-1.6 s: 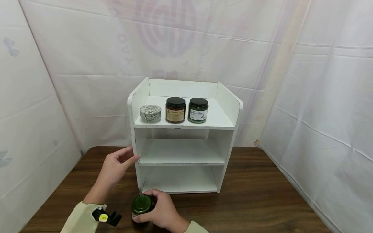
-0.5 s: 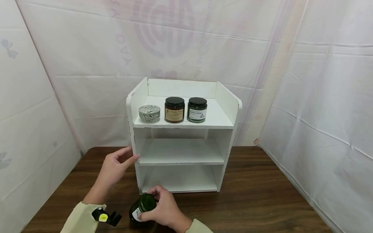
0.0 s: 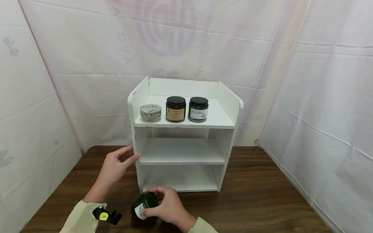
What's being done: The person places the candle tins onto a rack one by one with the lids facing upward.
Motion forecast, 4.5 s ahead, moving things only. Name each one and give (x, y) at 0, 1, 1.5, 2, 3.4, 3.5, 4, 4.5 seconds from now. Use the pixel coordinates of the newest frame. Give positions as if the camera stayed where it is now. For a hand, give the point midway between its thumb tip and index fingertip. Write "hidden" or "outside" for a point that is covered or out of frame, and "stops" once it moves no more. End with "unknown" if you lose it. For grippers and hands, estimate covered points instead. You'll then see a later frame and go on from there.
green glass candle jar with black lid and white label: (145, 206) (146, 204) (147, 201) (147, 202) (151, 199) stops
right hand: (138, 203) (144, 202) (146, 200) (143, 199) (145, 199) stops

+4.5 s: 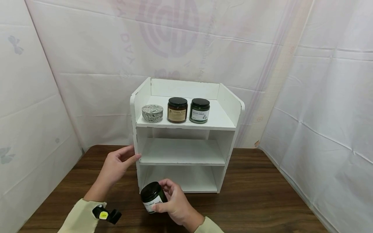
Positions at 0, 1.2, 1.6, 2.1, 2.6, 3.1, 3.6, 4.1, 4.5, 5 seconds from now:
green glass candle jar with black lid and white label: (153, 197) (158, 191) (159, 191) (163, 190) (164, 191) (168, 187) (172, 184) (176, 179) (179, 176) (183, 173)
right hand: (147, 197) (152, 190) (152, 190) (155, 189) (158, 192) (162, 189) (166, 185) (171, 180) (174, 178) (178, 173)

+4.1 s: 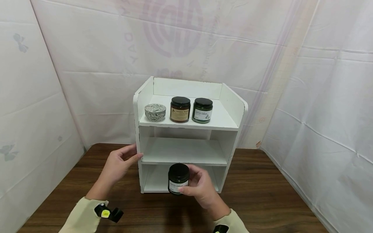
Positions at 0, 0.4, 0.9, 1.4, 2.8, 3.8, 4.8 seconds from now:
green glass candle jar with black lid and white label: (178, 179) (181, 176) (186, 172) (189, 168) (205, 147) (221, 130) (222, 119)
right hand: (173, 180) (176, 177) (180, 173) (183, 169) (201, 147) (216, 129) (216, 117)

